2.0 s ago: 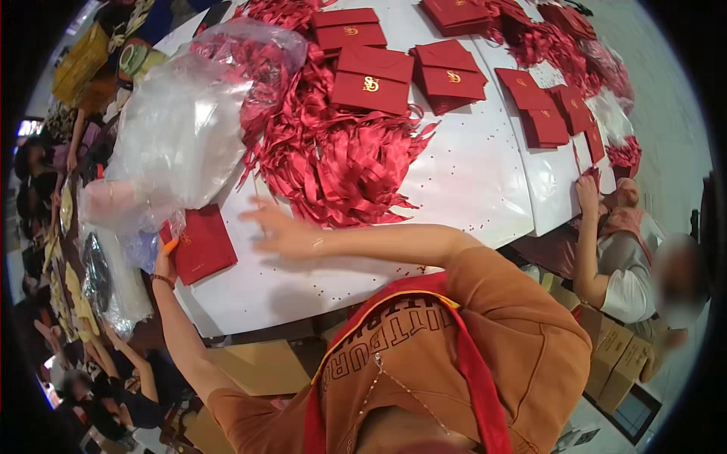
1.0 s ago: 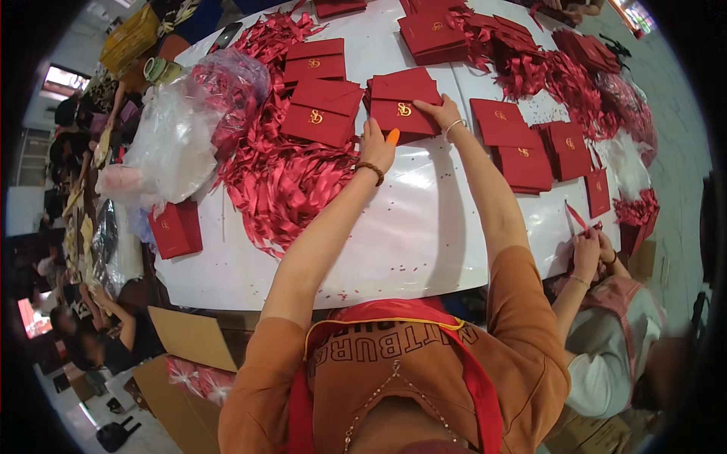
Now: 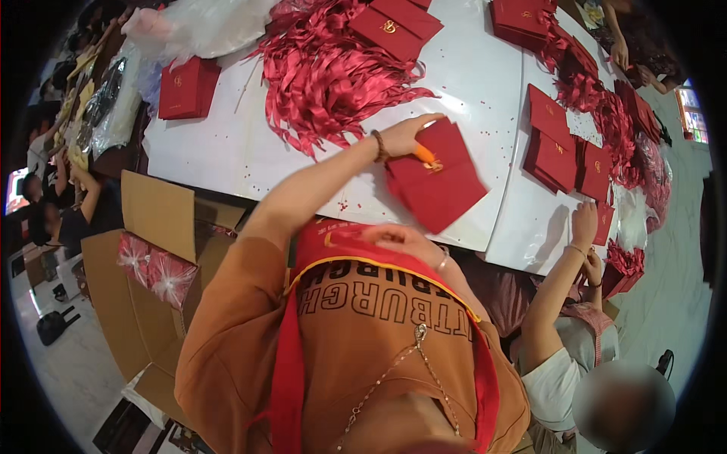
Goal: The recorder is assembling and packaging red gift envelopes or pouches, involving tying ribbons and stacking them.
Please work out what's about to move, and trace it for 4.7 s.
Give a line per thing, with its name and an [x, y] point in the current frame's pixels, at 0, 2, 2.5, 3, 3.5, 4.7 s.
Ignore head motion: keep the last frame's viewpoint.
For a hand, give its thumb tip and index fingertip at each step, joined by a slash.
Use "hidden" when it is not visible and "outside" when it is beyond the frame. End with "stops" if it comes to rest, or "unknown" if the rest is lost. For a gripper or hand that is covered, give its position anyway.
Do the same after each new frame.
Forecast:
stack of red paper gift bags: [438, 176] [401, 190] stops
red paper gift bag with gold logo: [441, 174] [404, 191] [402, 196] [406, 201] [406, 203] [399, 200]
left hand: [430, 156]/[437, 118] [362, 196]/[368, 190] [369, 175]/[373, 170] [384, 172]/[386, 166] [390, 170]/[395, 165] [385, 164]/[392, 153]
right hand: [384, 227]/[376, 218] [399, 170]/[416, 146] [393, 182]/[403, 163] [399, 178]/[401, 164] [397, 179]/[399, 165] [392, 175]/[392, 160]

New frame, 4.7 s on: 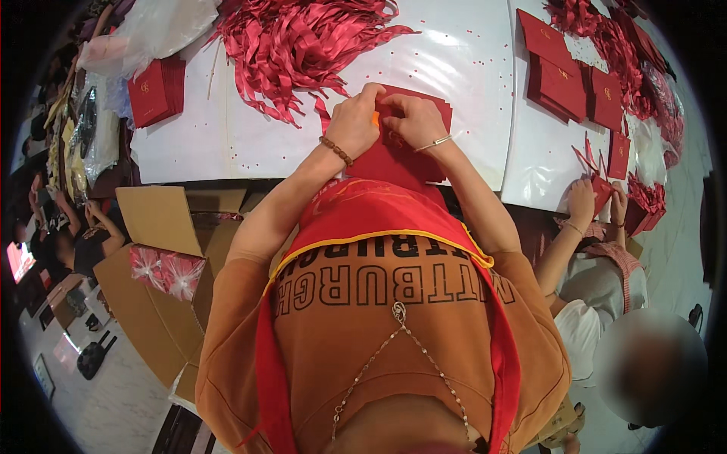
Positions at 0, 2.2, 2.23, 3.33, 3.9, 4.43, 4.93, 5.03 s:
red paper gift bag with gold logo: [395, 145] [392, 142] [393, 143] [390, 143] [390, 143] [388, 143] [382, 146] [379, 146]
red satin ribbon: [323, 113] [351, 125] [352, 125] [389, 96] [391, 96] [362, 132] [384, 155] [374, 156]
left hand: [375, 109]/[381, 97] [307, 98]/[309, 92] [308, 98]/[311, 91] [406, 123]/[410, 119] [405, 120]/[409, 107] [404, 120]/[409, 112] [405, 110]/[390, 104] [401, 108]/[391, 110]
right hand: [386, 120]/[384, 104] [389, 116]/[394, 107] [389, 116]/[394, 107] [417, 125]/[422, 115] [418, 129]/[418, 116] [419, 126]/[420, 115] [414, 133]/[414, 122] [408, 132]/[408, 121]

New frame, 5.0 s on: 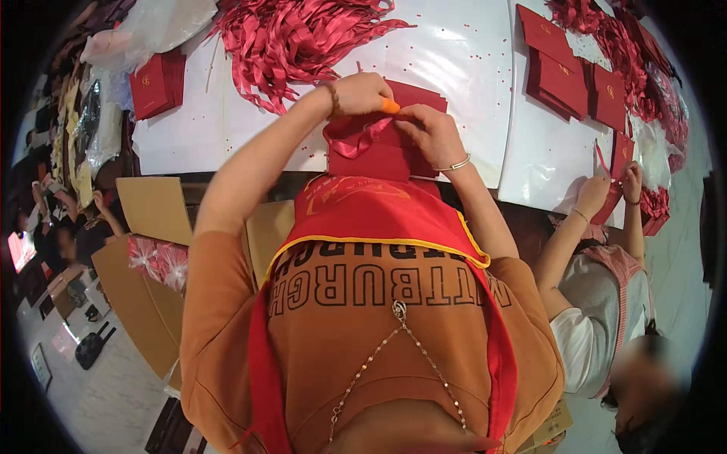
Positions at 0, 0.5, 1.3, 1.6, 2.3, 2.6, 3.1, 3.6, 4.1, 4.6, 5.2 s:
red paper gift bag with gold logo: [371, 138] [372, 136] [364, 136] [359, 135] [405, 132] [401, 137] [401, 144] stops
red satin ribbon: [359, 144] [359, 137] [362, 120] [357, 104] [412, 85] [418, 88] stops
left hand: [395, 100]/[385, 102] [399, 101]/[394, 102] [397, 74]/[386, 72] [370, 30]/[374, 33] [378, 97]/[374, 91] [298, 99]/[300, 87] [330, 109]/[327, 103] [376, 112]/[376, 105] [380, 112]/[378, 108] [380, 110]/[379, 107] [384, 115]/[382, 115]
right hand: [401, 125]/[402, 114] [408, 120]/[409, 108] [398, 128]/[401, 107] [398, 141]/[398, 116] [482, 101]/[474, 105] [412, 117]/[415, 111] [402, 117]/[412, 105] [393, 119]/[398, 103] [393, 118]/[395, 103] [393, 118]/[391, 104] [396, 123]/[394, 110]

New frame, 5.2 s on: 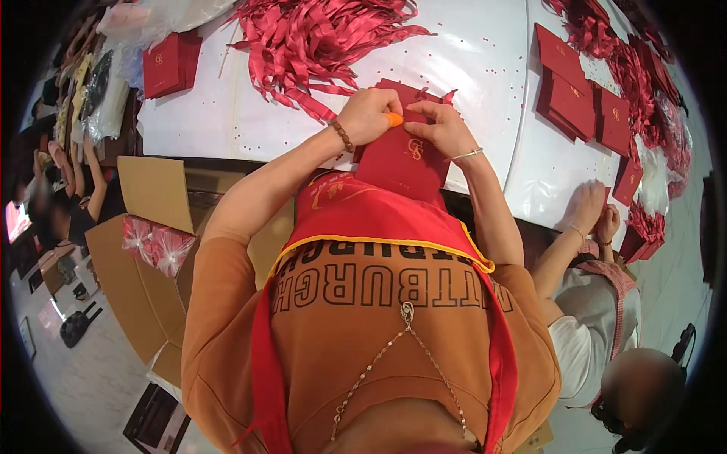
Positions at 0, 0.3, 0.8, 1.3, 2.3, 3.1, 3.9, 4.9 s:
red paper gift bag with gold logo: [407, 152] [406, 152] [399, 151] [399, 147] [394, 151] [398, 150] [397, 149] [385, 150]
red satin ribbon: [318, 111] [322, 111] [374, 123] [366, 135] [355, 130] [372, 119] [369, 111] [395, 95]
left hand: [397, 119]/[394, 119] [397, 118]/[402, 111] [392, 103]/[382, 102] [402, 99]/[391, 105] [391, 117]/[386, 118] [342, 119]/[337, 111] [254, 86]/[274, 62] [387, 98]/[385, 92]
right hand: [407, 128]/[406, 115] [405, 130]/[404, 113] [399, 127]/[410, 115] [396, 131]/[398, 120] [392, 131]/[397, 122] [396, 121]/[405, 109] [394, 121]/[406, 111] [416, 134]/[421, 119]

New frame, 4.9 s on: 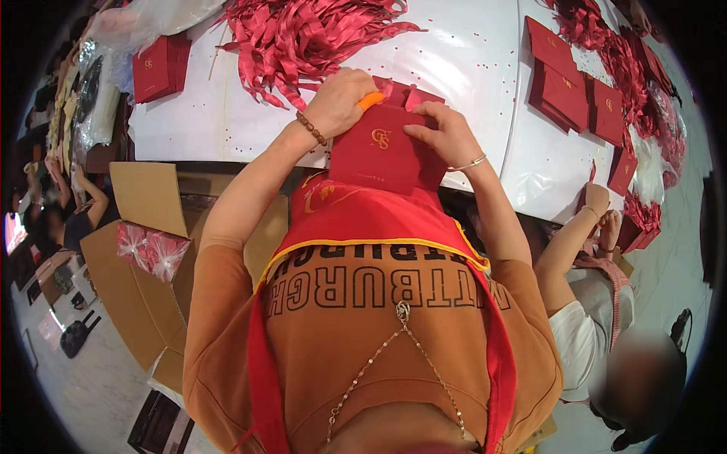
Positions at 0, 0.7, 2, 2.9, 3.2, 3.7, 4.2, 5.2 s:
red paper gift bag with gold logo: [378, 146] [380, 146] [377, 145] [365, 145] [364, 144] [363, 144] [360, 145] [337, 141]
red satin ribbon: [386, 91] [378, 89] [374, 88] [344, 139] [349, 144] [344, 137] [346, 143] [339, 89]
left hand: [378, 94]/[377, 88] [391, 120]/[391, 116] [393, 118]/[396, 109] [388, 113]/[382, 119] [391, 103]/[386, 108] [367, 68]/[373, 64] [399, 85]/[394, 87] [316, 99]/[310, 84]
right hand: [408, 129]/[414, 114] [406, 128]/[411, 115] [407, 127]/[407, 112] [397, 129]/[397, 117] [396, 130]/[397, 118] [397, 129]/[398, 116] [391, 132]/[395, 111] [366, 108]/[373, 93]

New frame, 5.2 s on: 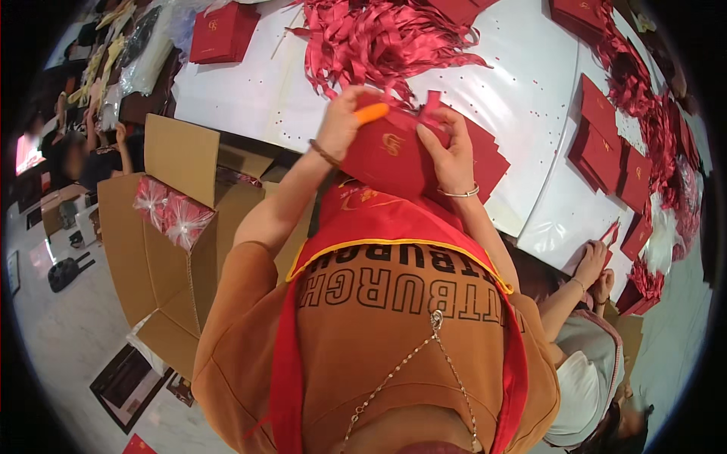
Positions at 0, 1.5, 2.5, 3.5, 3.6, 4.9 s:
red paper gift bag with gold logo: [393, 153] [267, 111] stops
red paper gift bag with gold logo: [466, 165] [452, 165] [445, 169] stops
red satin ribbon: [407, 104] [261, 75] stops
left hand: [377, 107]/[373, 91] [397, 117]/[399, 109] [438, 130]/[439, 128] [430, 125]/[429, 122] [430, 125]/[430, 122] [432, 131]/[435, 128]
right hand: [425, 128]/[435, 115] [455, 147]/[464, 132] [447, 143]/[451, 128] [443, 145]/[445, 129] stops

